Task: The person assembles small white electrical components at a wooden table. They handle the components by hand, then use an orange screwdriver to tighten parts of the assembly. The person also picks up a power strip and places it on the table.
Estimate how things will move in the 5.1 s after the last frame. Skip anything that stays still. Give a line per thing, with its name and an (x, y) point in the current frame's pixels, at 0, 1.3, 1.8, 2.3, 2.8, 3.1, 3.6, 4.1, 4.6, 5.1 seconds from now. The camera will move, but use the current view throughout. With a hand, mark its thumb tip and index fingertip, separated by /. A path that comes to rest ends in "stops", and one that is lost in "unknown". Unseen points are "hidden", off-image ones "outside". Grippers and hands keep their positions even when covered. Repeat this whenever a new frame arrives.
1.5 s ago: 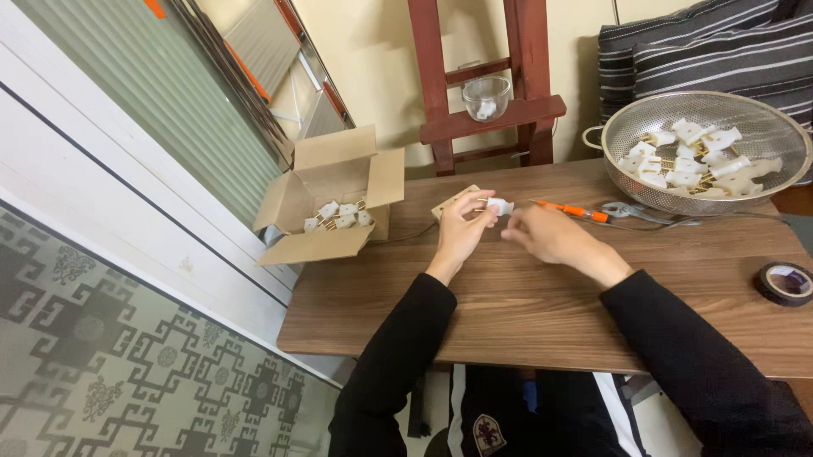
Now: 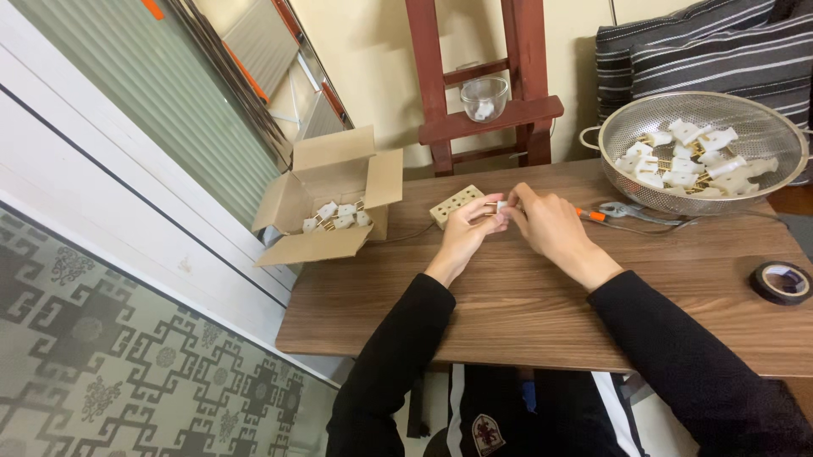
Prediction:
white two-pin plug: (502, 207) (510, 218) (514, 221) stops
left hand: (504, 216)/(500, 193) (510, 219)/(505, 205) (512, 226)/(518, 212) stops
right hand: (512, 213)/(517, 206) (515, 205)/(522, 207) (517, 191)/(522, 205) (533, 197)/(523, 179) (522, 212)/(518, 208) (520, 214)/(517, 207) (517, 212)/(514, 207) stops

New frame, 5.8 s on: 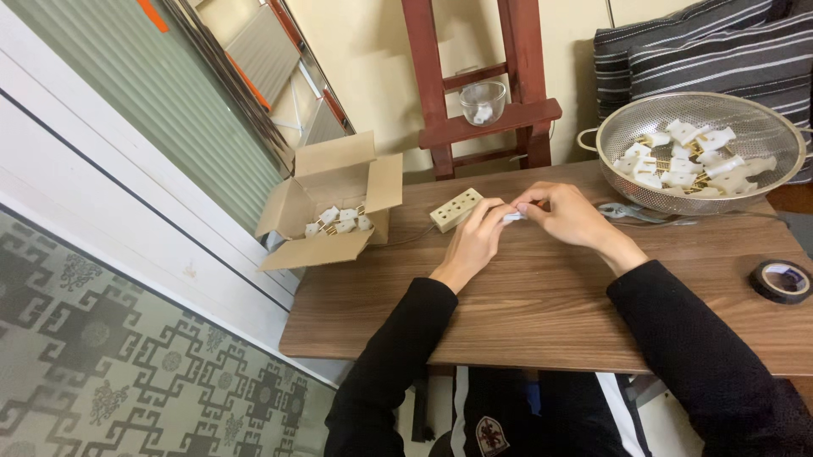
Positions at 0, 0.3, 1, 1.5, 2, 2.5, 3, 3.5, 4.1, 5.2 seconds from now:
white two-pin plug: (513, 216) (523, 223) (526, 234) (515, 231) (512, 229) (513, 230) (514, 232) (516, 232) (519, 233) (520, 238)
orange screwdriver: hidden hidden (562, 209) (541, 185) (540, 170) (543, 195) (542, 193) (542, 197) stops
left hand: (504, 219)/(513, 210) (510, 226)/(520, 221) (518, 242)/(520, 243) (509, 242)/(513, 238) (507, 237)/(511, 240) (512, 234)/(514, 239) (511, 236)/(515, 240) (511, 237)/(515, 241) (512, 243)/(517, 239) (514, 246)/(514, 240)
right hand: (519, 207)/(512, 209) (534, 198)/(531, 196) (577, 216)/(585, 213) (548, 197)/(554, 188) (542, 175)/(553, 170) (540, 173)/(546, 187) (531, 181)/(540, 191) (533, 183)/(541, 195) (527, 189)/(539, 177) (535, 193)/(537, 173)

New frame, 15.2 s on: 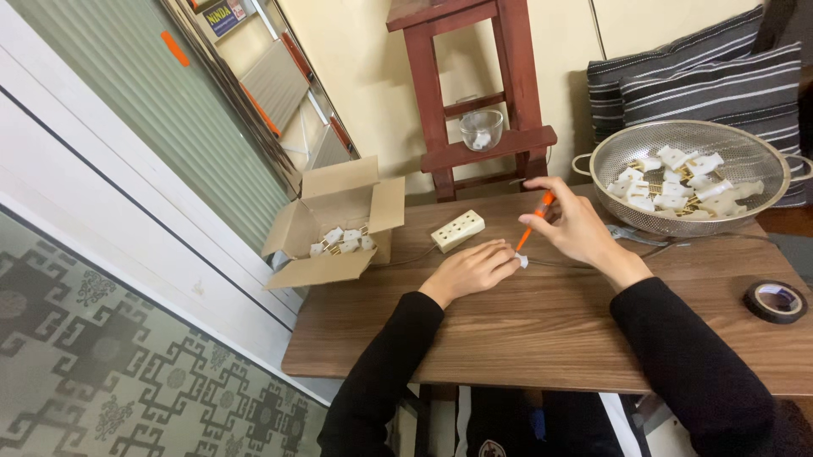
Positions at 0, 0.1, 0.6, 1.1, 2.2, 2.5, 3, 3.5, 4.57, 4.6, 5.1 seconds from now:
white two-pin plug: (522, 260) (522, 259) (521, 258) (520, 254) (512, 250) (511, 248) stops
orange screwdriver: (536, 220) (531, 220) (532, 218) (536, 214) (531, 233) (533, 240) (530, 238) (529, 237) (526, 222) (529, 219) (534, 223)
left hand: (517, 267)/(517, 261) (516, 265)/(518, 260) (514, 261)/(518, 258) (512, 257)/(515, 252) (505, 246)/(509, 239) (502, 245)/(508, 236) (502, 247)/(509, 239) (501, 245)/(506, 237) (506, 246)/(505, 228) (506, 248)/(505, 230) (512, 253)/(514, 233)
right hand: (524, 220)/(526, 180) (519, 224)/(525, 177) (529, 212)/(528, 190) (534, 203)/(533, 173) (516, 244)/(517, 239) (517, 253)/(522, 253) (517, 256)/(523, 252) (515, 257)/(523, 246) (514, 234)/(525, 233) (512, 228)/(527, 229) (521, 216)/(523, 201)

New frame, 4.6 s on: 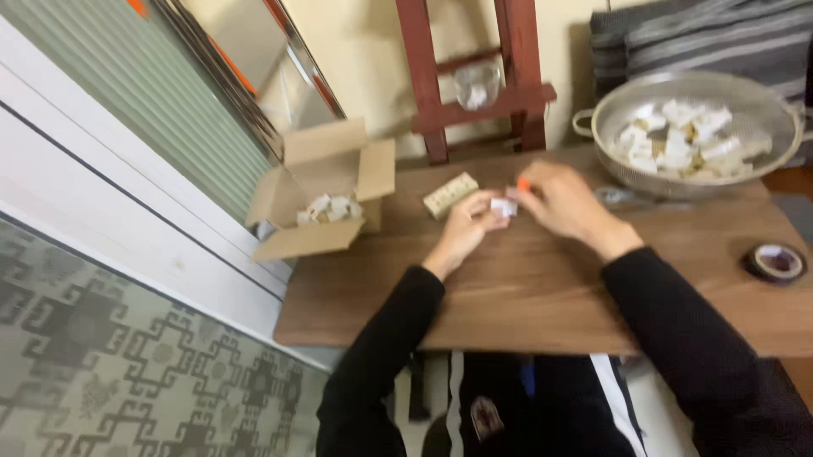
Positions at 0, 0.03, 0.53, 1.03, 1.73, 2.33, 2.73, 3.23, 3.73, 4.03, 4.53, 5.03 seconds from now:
right hand: (510, 198)/(523, 197) (509, 192)/(524, 192) (519, 179)/(522, 162) (513, 186)/(520, 171) (515, 182)/(535, 171) (510, 197)/(517, 179) (519, 202)/(525, 195) (517, 195)/(525, 193) (522, 199)/(528, 193) (516, 197)/(521, 193) (514, 189)/(522, 184) (517, 187)/(523, 175)

